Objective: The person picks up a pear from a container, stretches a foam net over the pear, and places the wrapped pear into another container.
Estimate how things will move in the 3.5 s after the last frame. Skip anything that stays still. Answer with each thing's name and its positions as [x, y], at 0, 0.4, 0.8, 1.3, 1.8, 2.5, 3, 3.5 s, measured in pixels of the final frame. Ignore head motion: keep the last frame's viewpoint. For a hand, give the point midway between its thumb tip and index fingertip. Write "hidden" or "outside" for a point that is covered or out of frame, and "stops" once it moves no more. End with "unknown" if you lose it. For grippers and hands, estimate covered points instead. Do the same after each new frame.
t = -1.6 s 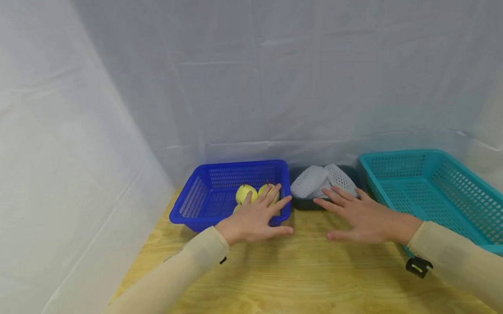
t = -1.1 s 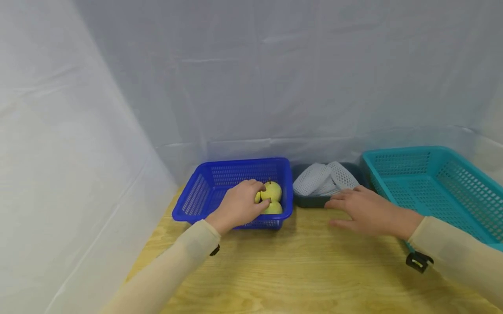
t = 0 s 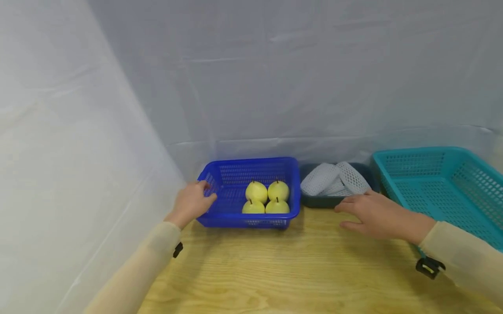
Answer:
yellow pear: [277, 208] [277, 208] [277, 208] [277, 208] [277, 208] [273, 210] [273, 209] [273, 198]
left hand: [208, 190] [189, 193] [189, 201] stops
right hand: [328, 217] [324, 216] [306, 208] [273, 202] [264, 205] [264, 207] [264, 206] [262, 196]

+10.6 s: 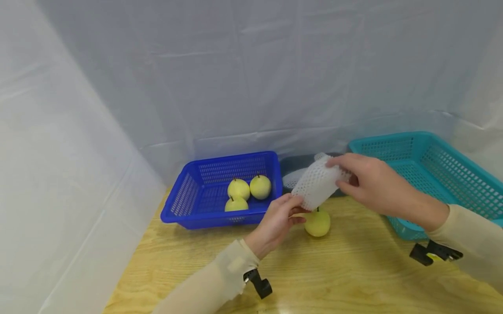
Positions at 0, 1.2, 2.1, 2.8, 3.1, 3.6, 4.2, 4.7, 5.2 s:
white foam net: [317, 183] [325, 191] [309, 199] [313, 205] [314, 206] [315, 216] stops
left hand: [297, 197] [300, 202] [297, 202] [292, 210] [291, 211] [291, 219] [289, 219] [302, 214] [305, 226]
right hand: [322, 173] [312, 192] [313, 197] [317, 202] [320, 206] [322, 215] [322, 220] [320, 215] [320, 216]

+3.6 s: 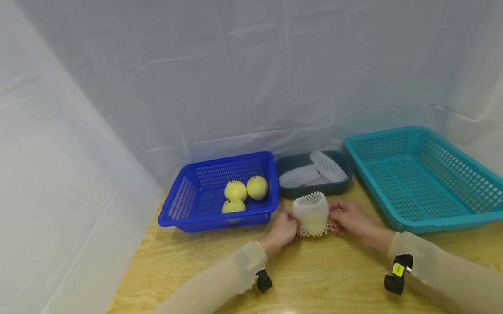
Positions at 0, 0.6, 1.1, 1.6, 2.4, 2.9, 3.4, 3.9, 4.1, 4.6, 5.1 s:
yellow pear: [314, 222] [314, 222] [313, 218] [312, 219] [313, 217] [315, 217] [315, 213] [316, 206] [317, 207] [316, 202] [313, 199]
white foam net: [312, 215] [314, 217] [314, 216] [313, 215] [314, 213] [314, 214] [315, 209] [316, 203] [316, 204] [316, 202] [314, 199]
left hand: [289, 218] [287, 219] [299, 213] [303, 225] [304, 211] [305, 218] [305, 216] [303, 208] [304, 208] [306, 201] [303, 194]
right hand: [319, 213] [320, 218] [317, 213] [317, 215] [308, 212] [307, 212] [309, 211] [310, 204] [310, 205] [310, 202] [311, 197]

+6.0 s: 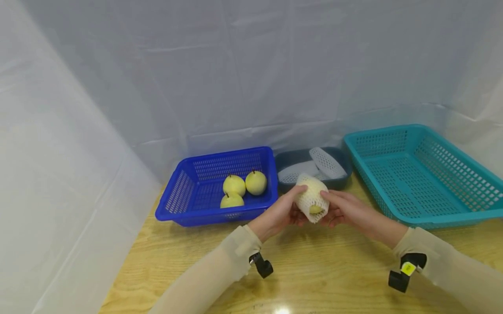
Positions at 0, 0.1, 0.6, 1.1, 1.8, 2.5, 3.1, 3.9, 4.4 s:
yellow pear: [313, 198] [313, 198] [313, 199] [313, 199] [312, 200] [314, 202] [314, 202] [314, 206] [314, 208]
white foam net: [313, 197] [313, 197] [313, 199] [313, 199] [312, 200] [314, 204] [314, 204] [314, 206] [315, 210]
left hand: [301, 194] [301, 195] [301, 194] [303, 193] [303, 192] [302, 197] [304, 201] [308, 204] [308, 208]
right hand: [310, 195] [310, 196] [311, 197] [310, 196] [311, 193] [311, 196] [310, 199] [308, 203] [305, 206]

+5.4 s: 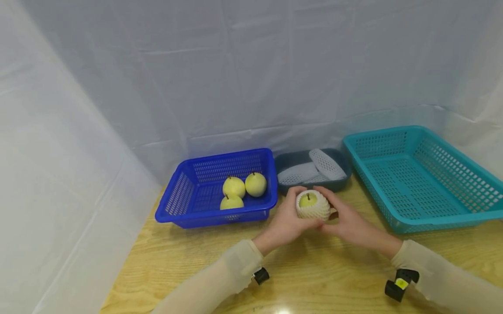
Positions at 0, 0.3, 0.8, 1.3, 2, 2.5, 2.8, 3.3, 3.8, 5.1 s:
yellow pear: [312, 206] [311, 207] [312, 202] [312, 198] [310, 199] [310, 198] [309, 198] [316, 198] [337, 192] [387, 140]
white foam net: [314, 208] [313, 209] [313, 203] [312, 198] [309, 200] [310, 199] [309, 199] [316, 200] [337, 191] [386, 141]
left hand: [306, 202] [304, 205] [303, 197] [304, 194] [294, 189] [298, 188] [298, 188] [305, 189] [325, 184] [384, 205]
right hand: [305, 204] [305, 203] [306, 199] [308, 197] [311, 195] [310, 193] [310, 193] [312, 193] [327, 186] [373, 135]

